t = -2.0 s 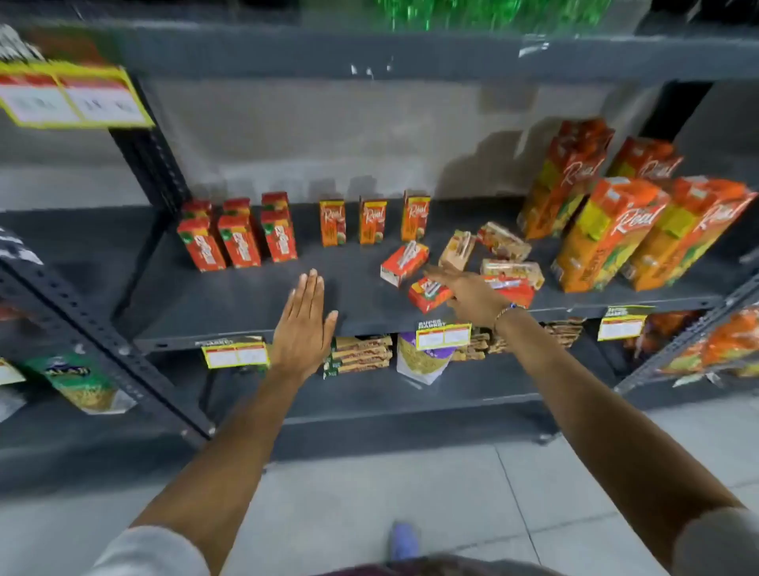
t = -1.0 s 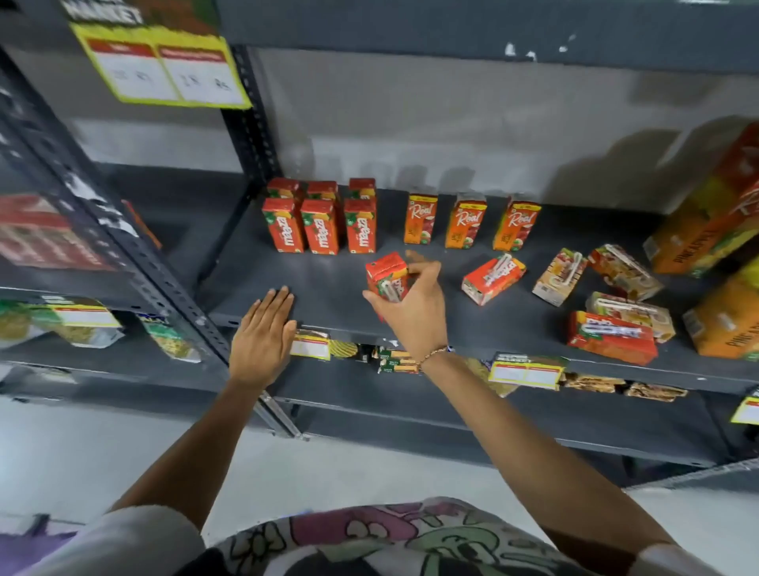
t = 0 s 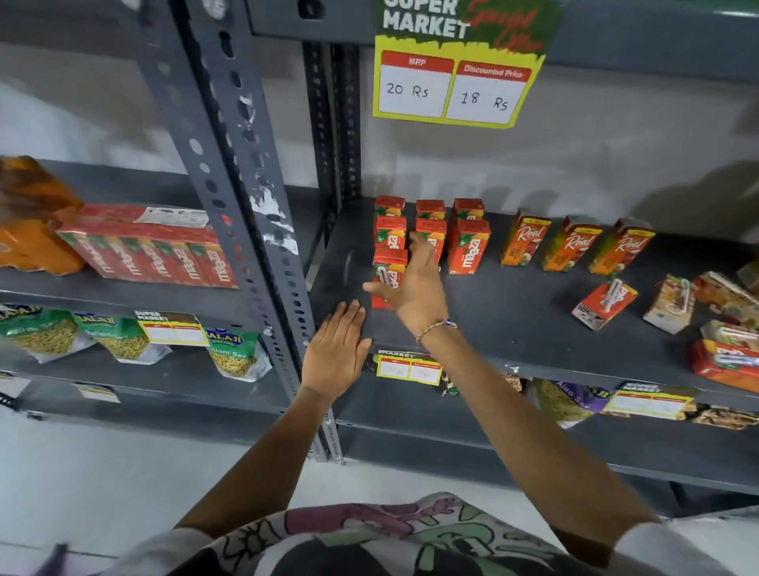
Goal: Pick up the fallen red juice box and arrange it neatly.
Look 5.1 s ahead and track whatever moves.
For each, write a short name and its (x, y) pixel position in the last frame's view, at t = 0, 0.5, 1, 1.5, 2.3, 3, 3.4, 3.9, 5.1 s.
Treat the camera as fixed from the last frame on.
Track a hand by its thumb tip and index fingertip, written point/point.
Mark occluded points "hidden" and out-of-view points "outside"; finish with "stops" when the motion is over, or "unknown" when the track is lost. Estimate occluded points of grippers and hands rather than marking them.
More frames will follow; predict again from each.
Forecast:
small red Maaza juice box: (605, 304) (605, 304) (605, 304) (605, 304) (590, 306) (532, 292) (450, 281) (433, 275) (423, 287)
left hand: (365, 328)/(354, 314) (363, 327)/(353, 315) (362, 327)/(353, 316) (362, 329)/(353, 317) (476, 345)/(457, 327) (425, 352)/(413, 330) (366, 331)/(357, 314) stops
right hand: (369, 283)/(407, 236) (395, 268)/(370, 243) (365, 247)/(400, 245) (360, 239)/(400, 247) (586, 289)/(632, 286) (528, 292)/(565, 283) (427, 293)/(472, 279) (414, 290)/(455, 266) (410, 259)/(441, 259)

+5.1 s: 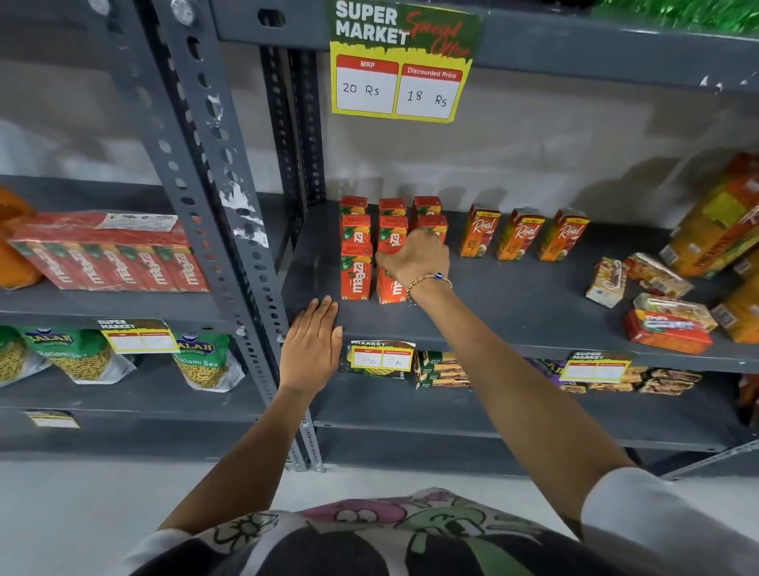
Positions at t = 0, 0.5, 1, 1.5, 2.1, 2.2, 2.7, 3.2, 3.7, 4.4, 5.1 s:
small red Maaza juice box: (669, 333) (669, 333) (669, 333) (669, 333) (652, 330) (648, 326) (536, 283) (444, 275) (438, 277) (437, 279) (429, 281)
left hand: (334, 321)/(327, 313) (335, 324)/(326, 312) (346, 331)/(335, 318) (482, 339)/(464, 321) (508, 338)/(486, 323) (509, 337)/(485, 323) (437, 341)/(418, 324) (341, 325)/(330, 309) stops
right hand: (376, 251)/(405, 251) (373, 245)/(414, 236) (420, 239)/(440, 247) (581, 302)/(576, 303) (655, 338)/(638, 301) (646, 334)/(634, 295) (531, 284)/(548, 253) (428, 275)/(465, 262) (443, 279)/(439, 238) (435, 269)/(438, 245) (417, 249)/(452, 242)

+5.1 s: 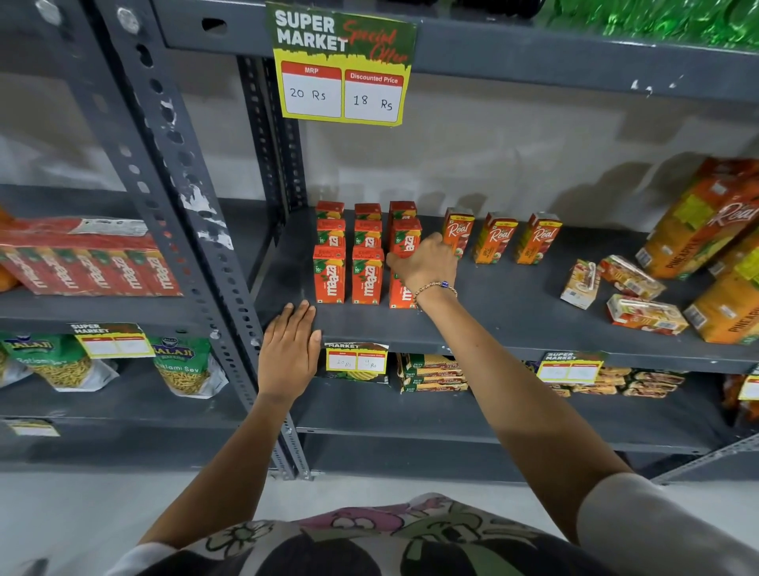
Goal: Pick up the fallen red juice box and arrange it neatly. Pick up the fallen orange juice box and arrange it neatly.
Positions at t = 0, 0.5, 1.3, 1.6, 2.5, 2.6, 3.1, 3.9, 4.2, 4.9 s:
small orange Real juice box: (581, 284) (581, 284) (584, 275) (551, 295) (464, 273) (460, 273) (466, 278) (466, 284) (466, 283) (467, 278)
left hand: (314, 326)/(307, 316) (322, 330)/(311, 319) (431, 341)/(416, 323) (433, 340)/(417, 320) (438, 333)/(415, 322) (436, 332)/(415, 323) (436, 331)/(416, 322) (434, 332)/(415, 323) (435, 332)/(416, 322) (499, 347)/(480, 332)
right hand: (388, 251)/(424, 244) (405, 242)/(440, 241) (570, 281)/(606, 266) (551, 310)/(585, 286) (458, 281)/(485, 266) (454, 281)/(482, 268) (500, 264)/(464, 245) (461, 253)/(494, 259) (457, 245)/(486, 256) (565, 276)/(562, 279)

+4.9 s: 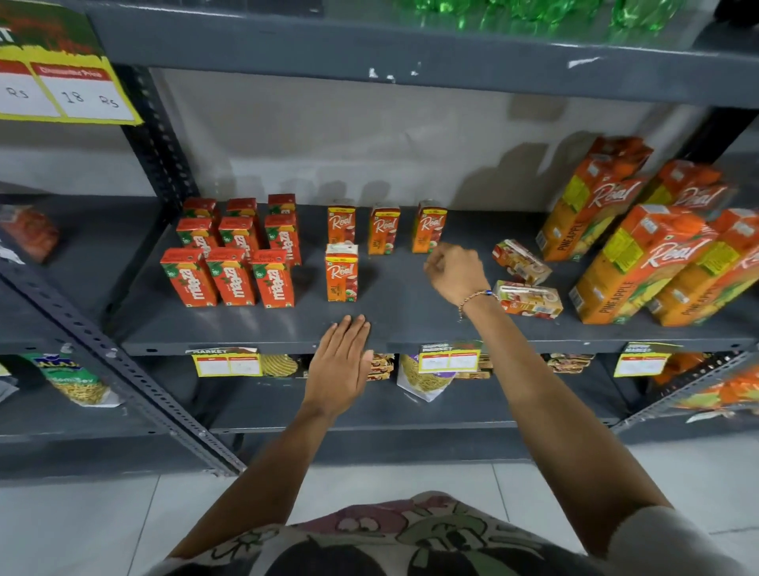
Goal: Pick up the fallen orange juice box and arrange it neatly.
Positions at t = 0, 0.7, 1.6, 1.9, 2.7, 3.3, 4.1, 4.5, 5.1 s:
small orange Real juice box: (529, 300) (513, 299) (396, 269) (391, 268) (388, 275) stops
small orange Real juice box: (522, 261) (522, 261) (522, 261) (522, 261) (522, 261) (522, 261) (522, 261) (517, 258) (486, 268)
left hand: (368, 343)/(361, 328) (380, 335)/(368, 319) (328, 334)/(319, 318) (326, 334)/(318, 317) (327, 335)/(318, 321) (326, 335)/(317, 321) (346, 333)/(332, 325) stops
right hand: (437, 267)/(438, 269) (512, 309)/(506, 283) (371, 271)/(413, 261) (369, 270)/(411, 254) (402, 262)/(377, 241) (364, 241)/(393, 250) (448, 240)/(461, 249) (517, 283)/(538, 261) (475, 279)/(505, 268)

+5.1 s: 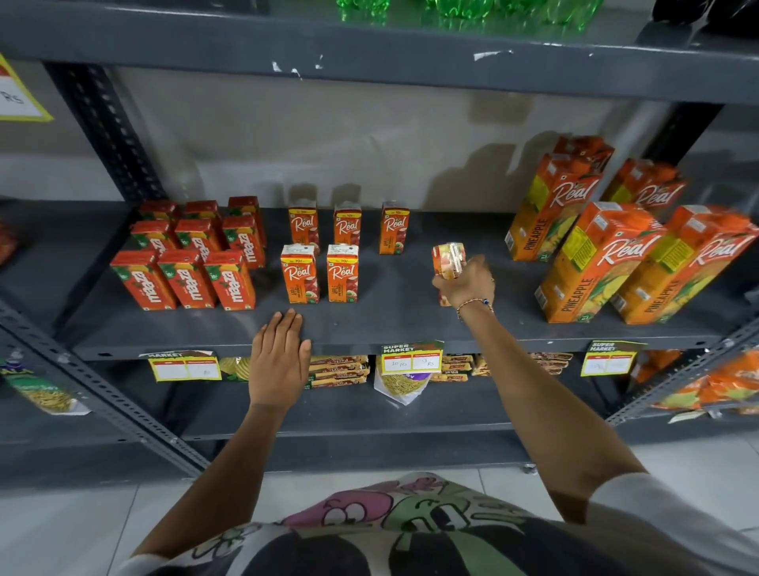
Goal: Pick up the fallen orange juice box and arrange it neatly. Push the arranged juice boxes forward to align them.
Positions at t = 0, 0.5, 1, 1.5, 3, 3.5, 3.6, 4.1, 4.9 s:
small orange Real juice box: (300, 274) (300, 274) (300, 274) (300, 274) (303, 272) (314, 272) (314, 273) (303, 288) (304, 307)
small orange Real juice box: (343, 273) (343, 273) (343, 273) (343, 273) (343, 273) (344, 273) (345, 274) (335, 290) (338, 308)
small orange Real juice box: (448, 268) (391, 272) (383, 275) (385, 278) (385, 272) (373, 272) (374, 273) (365, 291) (371, 308)
left hand: (302, 337)/(292, 322) (301, 338)/(293, 324) (297, 337)/(291, 326) (298, 337)/(292, 327) (323, 286)/(304, 265) (336, 291)/(327, 267) (337, 290)/(327, 267) (327, 307)/(321, 284) (327, 326)/(315, 300)
right hand: (435, 280)/(466, 268) (366, 280)/(403, 275) (409, 272)/(378, 241) (398, 267)/(386, 241) (373, 288)/(386, 262) (357, 285)/(369, 259) (354, 287)/(367, 261) (346, 303)/(361, 279) (348, 324)/(363, 295)

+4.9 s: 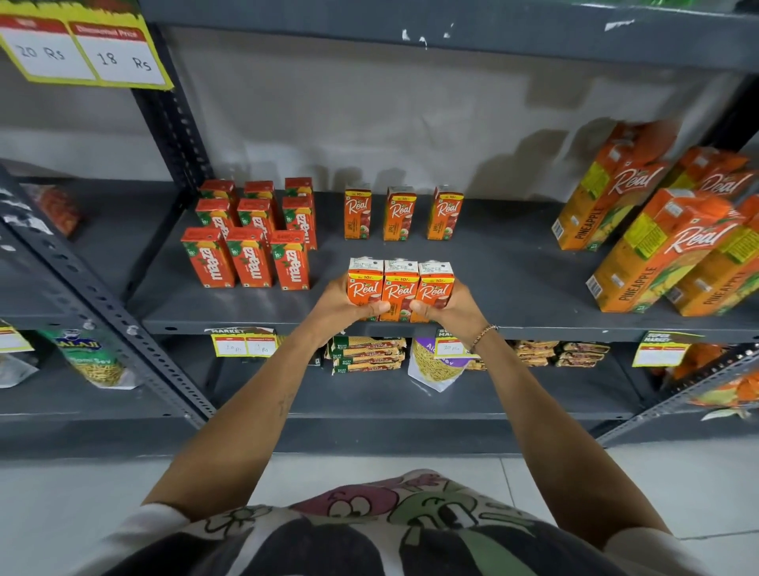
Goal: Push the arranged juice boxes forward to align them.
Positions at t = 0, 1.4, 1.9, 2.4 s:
small red Maaza juice box: (209, 258) (217, 255) (211, 273) (206, 283)
small red Maaza juice box: (251, 258) (248, 254) (244, 272) (240, 287)
small red Maaza juice box: (291, 260) (285, 254) (284, 272) (281, 286)
left hand: (390, 307)/(373, 281) (242, 264)/(234, 243) (232, 284)/(236, 263) (223, 299)/(232, 278)
right hand: (410, 306)/(421, 278) (253, 265)/(284, 242) (257, 286)/(272, 260) (258, 302)/(277, 277)

